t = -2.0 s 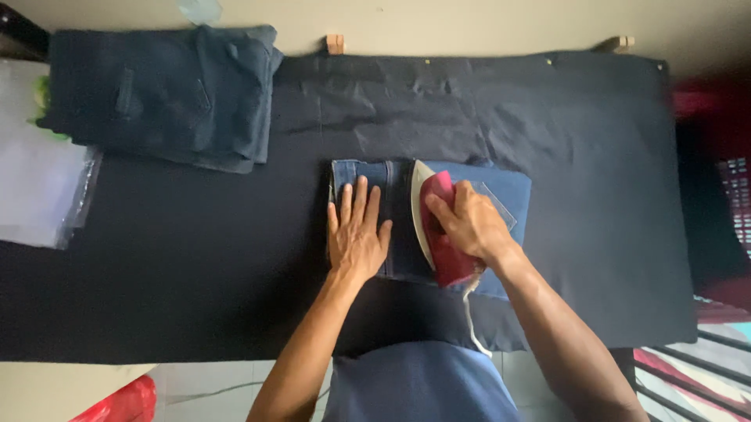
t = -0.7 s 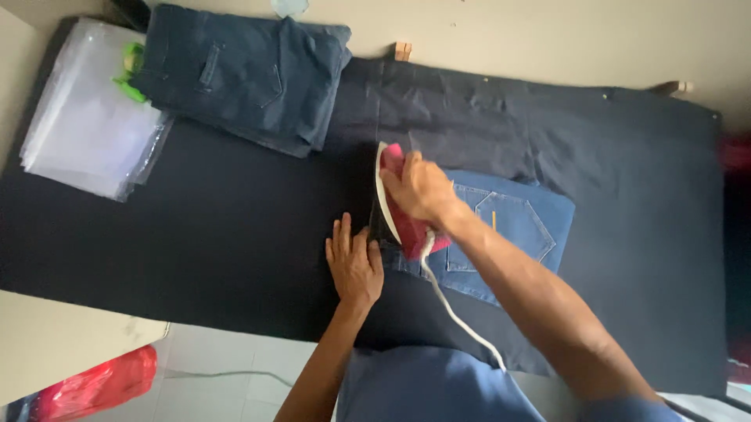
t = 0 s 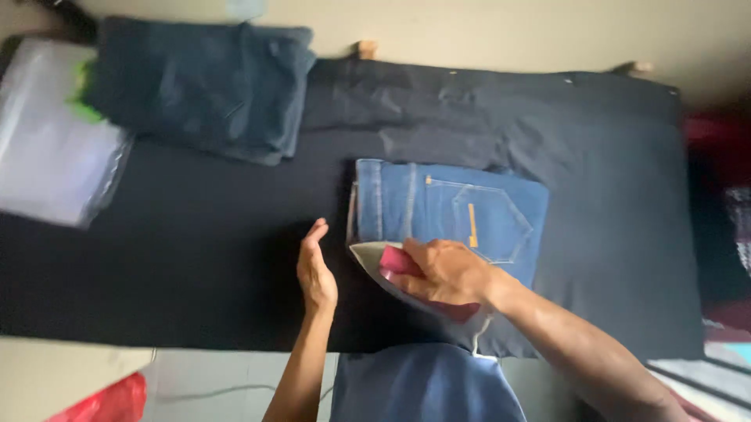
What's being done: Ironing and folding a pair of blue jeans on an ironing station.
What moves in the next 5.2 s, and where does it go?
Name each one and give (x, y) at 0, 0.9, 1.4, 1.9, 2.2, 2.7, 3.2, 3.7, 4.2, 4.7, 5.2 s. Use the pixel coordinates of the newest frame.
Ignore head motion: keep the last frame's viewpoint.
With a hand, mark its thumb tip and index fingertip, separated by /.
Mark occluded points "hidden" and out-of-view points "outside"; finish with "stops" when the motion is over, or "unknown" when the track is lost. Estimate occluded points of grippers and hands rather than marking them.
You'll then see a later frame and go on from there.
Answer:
pink clothes iron: (417, 279) (520, 197) (543, 305) (565, 277) (556, 233) (670, 292) (647, 296) (605, 275) stops
folded blue jeans: (448, 230) (448, 230) (448, 230) (448, 230) (448, 230) (448, 230) (448, 230) (432, 220) (376, 228) (355, 255) (368, 252)
left hand: (310, 242)/(323, 224) (438, 223)/(426, 184) (436, 224)/(424, 183) (435, 225)/(422, 186) (432, 224)/(419, 185) (359, 209)/(335, 185) (329, 213)/(320, 207) (366, 216)/(349, 214) (303, 240)/(312, 242) (168, 280)/(196, 291) (181, 263)/(204, 258)
right hand: (396, 276)/(414, 254) (530, 166)/(543, 180) (545, 273)/(558, 282) (559, 238)/(567, 244) (566, 203)/(576, 215) (667, 295)/(686, 286) (643, 312)/(662, 306) (507, 292)/(552, 290) (448, 266)/(449, 241) (393, 208)/(396, 186) (408, 221)/(420, 208)

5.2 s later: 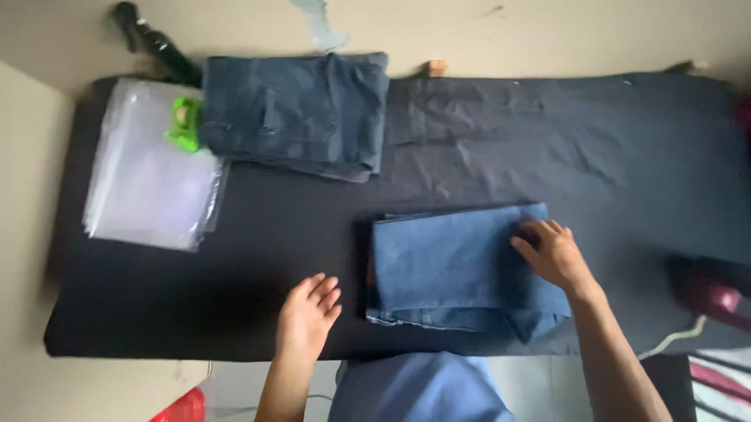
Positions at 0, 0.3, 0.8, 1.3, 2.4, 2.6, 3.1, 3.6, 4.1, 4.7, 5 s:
folded blue jeans: (467, 270) (458, 272) (447, 286) (388, 297) (388, 297) hidden hidden hidden hidden hidden hidden
stack of folded dark jeans: (295, 115) (295, 115) (295, 115) (295, 115) (362, 181) (421, 243) (434, 273) (429, 265) (436, 287) (429, 279) (443, 284)
left hand: (304, 282)/(321, 277) (334, 251)/(345, 254) (368, 279)/(355, 275) (197, 152)/(215, 166) (256, 256)/(247, 223) (330, 317)/(308, 287) (324, 302)/(334, 291) (360, 258)/(349, 246) (371, 269)/(353, 244) (357, 263)/(332, 257) (357, 264)/(330, 254)
right hand: (514, 241)/(523, 228) (516, 235)/(542, 223) (524, 256)/(532, 256) (386, 134)/(382, 142) (439, 186)/(441, 164) (503, 247)/(503, 225) (509, 261)/(503, 255) (507, 245)/(503, 241) (508, 253)/(514, 249) (505, 260)/(534, 251) (506, 271)/(520, 264)

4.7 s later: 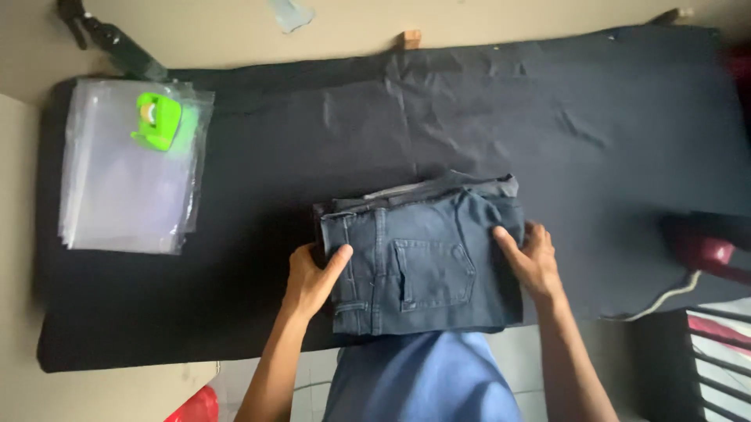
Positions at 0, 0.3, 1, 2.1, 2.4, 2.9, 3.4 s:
stack of folded dark jeans: (422, 260) (432, 264) (440, 263) (368, 207) (380, 218) (315, 171) (259, 118)
left hand: (348, 255)/(322, 250) (349, 256)/(319, 247) (347, 254)/(322, 237) (294, 200)/(251, 178) (300, 206)/(273, 196) (213, 163)/(199, 153) (185, 95)/(117, 67)
right hand: (498, 235)/(525, 224) (498, 246)/(511, 237) (508, 250)/(509, 244) (438, 185)/(461, 168) (447, 195)/(452, 189) (394, 135)/(402, 124) (333, 92)/(359, 75)

